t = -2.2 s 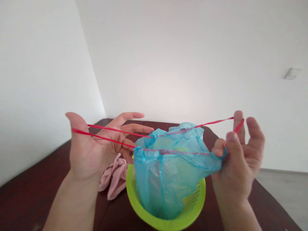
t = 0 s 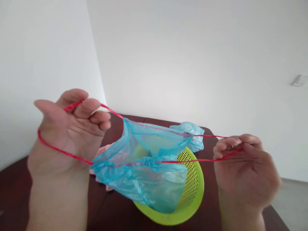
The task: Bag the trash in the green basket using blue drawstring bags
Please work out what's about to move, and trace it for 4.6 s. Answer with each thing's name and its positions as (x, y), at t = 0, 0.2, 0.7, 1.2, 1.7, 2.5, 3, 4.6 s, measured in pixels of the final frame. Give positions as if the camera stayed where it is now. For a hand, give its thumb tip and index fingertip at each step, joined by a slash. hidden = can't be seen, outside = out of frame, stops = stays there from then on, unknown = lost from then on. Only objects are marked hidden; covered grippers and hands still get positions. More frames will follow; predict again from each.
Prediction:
blue drawstring trash bag: (148, 166) (149, 164) (154, 166) (166, 157) (176, 170) (174, 184) (164, 168) (174, 192)
left hand: (42, 93)/(81, 99) (40, 86)/(73, 93) (123, 119)/(126, 102) (171, 166)/(181, 154) (190, 179)/(187, 135) (153, 174)/(178, 169) outside/(207, 210) (178, 149)/(192, 178)

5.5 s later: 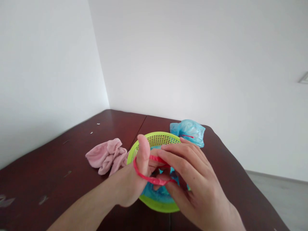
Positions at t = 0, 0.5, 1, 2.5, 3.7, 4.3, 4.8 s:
blue drawstring trash bag: (159, 191) (160, 158) (167, 188) (161, 193) (180, 159) (166, 178) (167, 142)
right hand: (164, 174)/(157, 157) (204, 170)/(183, 160) (176, 176)/(174, 150) (190, 162)/(175, 151) (198, 123)/(194, 141) (164, 157)/(171, 140) (206, 146)/(219, 118)

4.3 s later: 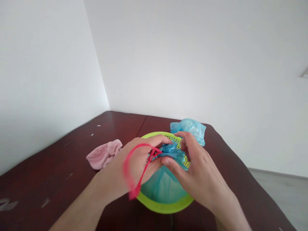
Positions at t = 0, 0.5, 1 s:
blue drawstring trash bag: (165, 178) (164, 143) (167, 104)
left hand: (168, 158)/(171, 151) (158, 106)/(146, 79) (173, 94)/(176, 65)
right hand: (162, 158)/(169, 140) (203, 145)/(215, 117) outside

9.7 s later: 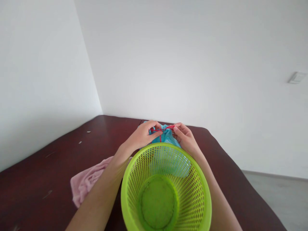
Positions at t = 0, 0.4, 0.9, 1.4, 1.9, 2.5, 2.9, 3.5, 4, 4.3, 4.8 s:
blue drawstring trash bag: (168, 139) (170, 139) (167, 139) (166, 138) (165, 137) (163, 140) (165, 141) (162, 140) (161, 140) (162, 143) (163, 141)
left hand: (161, 132)/(161, 131) (165, 132)/(163, 134) (165, 135)/(158, 135) (160, 127)/(156, 127) (144, 109)/(150, 122) (155, 128)/(153, 114) (153, 127)/(151, 120) (141, 113)/(141, 115) (136, 105)/(128, 118) (149, 120)/(139, 129) (136, 110)/(134, 118)
right hand: (173, 127)/(173, 128) (177, 125)/(176, 129) (171, 131)/(172, 132) (177, 126)/(180, 129) (194, 124)/(196, 129) (184, 131)/(175, 143) (193, 121)/(188, 139) (201, 128)/(204, 135) (213, 120)/(213, 126) (222, 121)/(219, 135) (236, 129)/(226, 142)

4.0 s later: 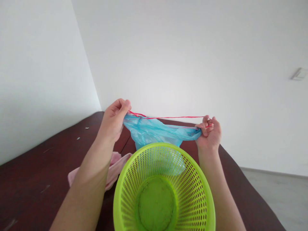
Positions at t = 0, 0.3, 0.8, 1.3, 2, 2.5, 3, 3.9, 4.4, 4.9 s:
blue drawstring trash bag: (159, 136) (160, 139) (160, 136) (166, 140) (160, 137) (156, 136) (166, 135) (173, 135) (169, 131) (167, 131)
left hand: (132, 99)/(125, 113) (147, 115)/(136, 125) (133, 104)/(132, 114) (145, 121)/(140, 130) (133, 110)/(147, 104) (118, 110)/(132, 124) (122, 115)/(122, 138) (161, 131)/(168, 131) (153, 122)/(146, 104) (160, 128)/(161, 132)
right hand: (212, 116)/(212, 122) (222, 117)/(219, 131) (236, 124)/(226, 138) (261, 123)/(239, 146) (193, 127)/(185, 146) (186, 124)/(185, 128) (185, 128)/(186, 128) (178, 130)/(191, 110) (177, 131)/(185, 112) (175, 132)/(175, 125)

